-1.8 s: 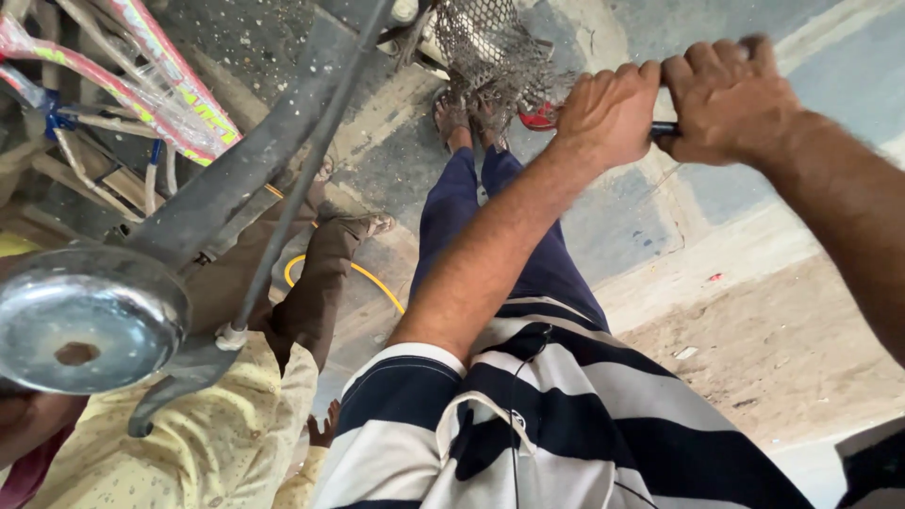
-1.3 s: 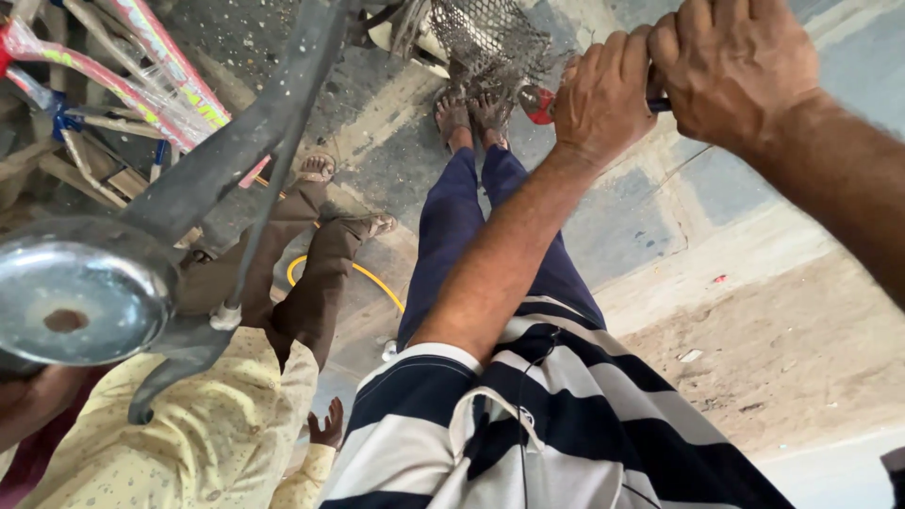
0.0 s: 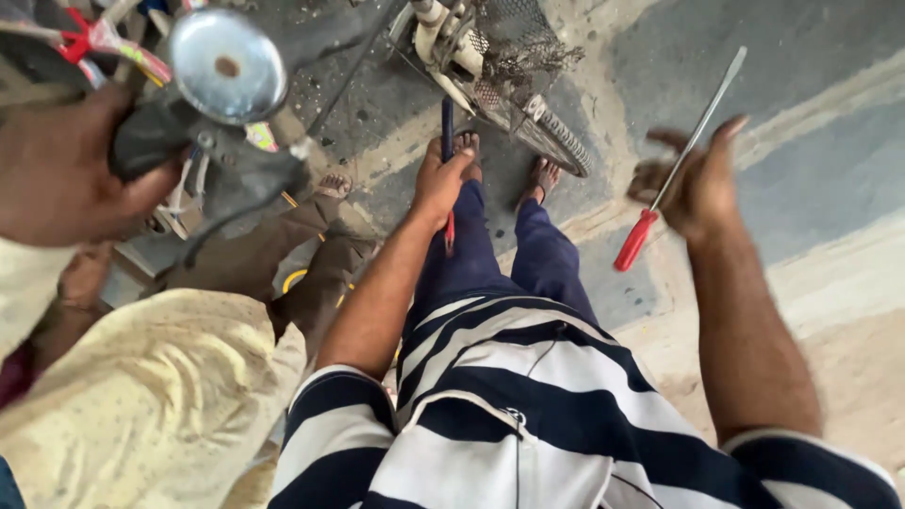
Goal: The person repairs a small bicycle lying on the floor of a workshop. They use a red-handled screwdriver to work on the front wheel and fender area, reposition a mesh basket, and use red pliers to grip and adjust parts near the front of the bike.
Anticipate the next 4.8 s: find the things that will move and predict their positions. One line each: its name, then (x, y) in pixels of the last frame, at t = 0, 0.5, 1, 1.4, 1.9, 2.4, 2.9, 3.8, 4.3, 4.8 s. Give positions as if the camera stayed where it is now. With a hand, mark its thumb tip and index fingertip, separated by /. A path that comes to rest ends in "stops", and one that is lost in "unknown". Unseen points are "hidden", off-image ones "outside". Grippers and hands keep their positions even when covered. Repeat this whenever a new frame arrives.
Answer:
red-handled screwdriver: (670, 178) (700, 221) (488, 193) hidden outside (699, 17) (644, 231) (618, 162) (612, 155) (624, 167)
red cutting pliers with dark grips: (448, 177) (443, 137) (538, 85) outside outside outside hidden hidden hidden hidden
left hand: (467, 149)/(463, 145) (473, 125)/(447, 108) (532, 16)/(534, 30) (485, 51)/(516, 62) (435, 121)/(441, 127) (489, 105)/(486, 106) (511, 115)/(485, 102) (532, 102)/(505, 77) stops
right hand: (695, 146)/(645, 157) (669, 255)/(682, 256) (547, 207)/(510, 172) outside outside outside (660, 265)/(658, 232) (655, 199)/(652, 168) (657, 201)/(648, 169) (657, 193)/(648, 182)

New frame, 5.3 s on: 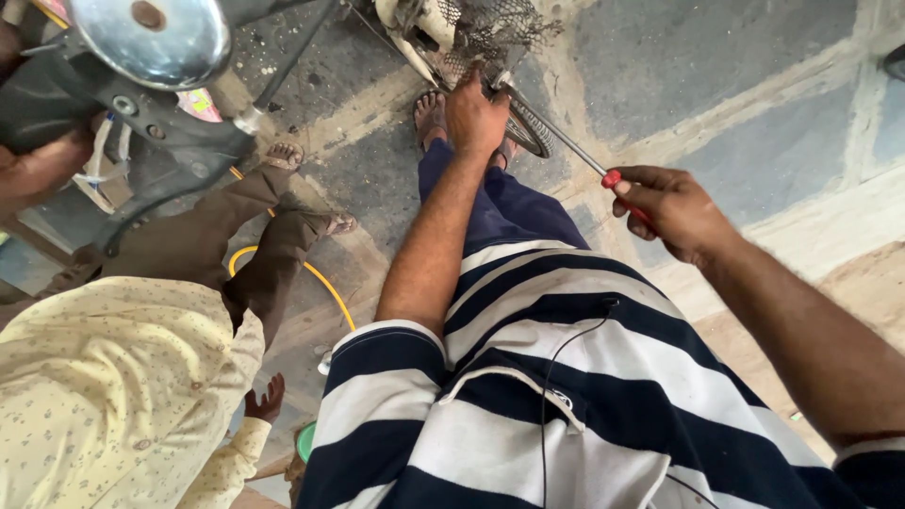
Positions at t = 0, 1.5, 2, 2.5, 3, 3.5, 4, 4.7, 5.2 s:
red-handled screwdriver: (588, 158) (603, 132) (606, 134) (603, 138) (602, 131) (602, 140) stops
left hand: (508, 86)/(477, 53) (523, 75)/(489, 33) (525, 77)/(493, 44) (522, 75)/(486, 40) (517, 74)/(484, 33) stops
right hand: (619, 185)/(610, 177) (653, 168)/(634, 139) (642, 172)/(643, 151) (643, 163)/(632, 153) (640, 155)/(640, 138) (637, 181)/(640, 150) (628, 176)/(635, 146) (635, 170)/(624, 157) (639, 175)/(629, 144)

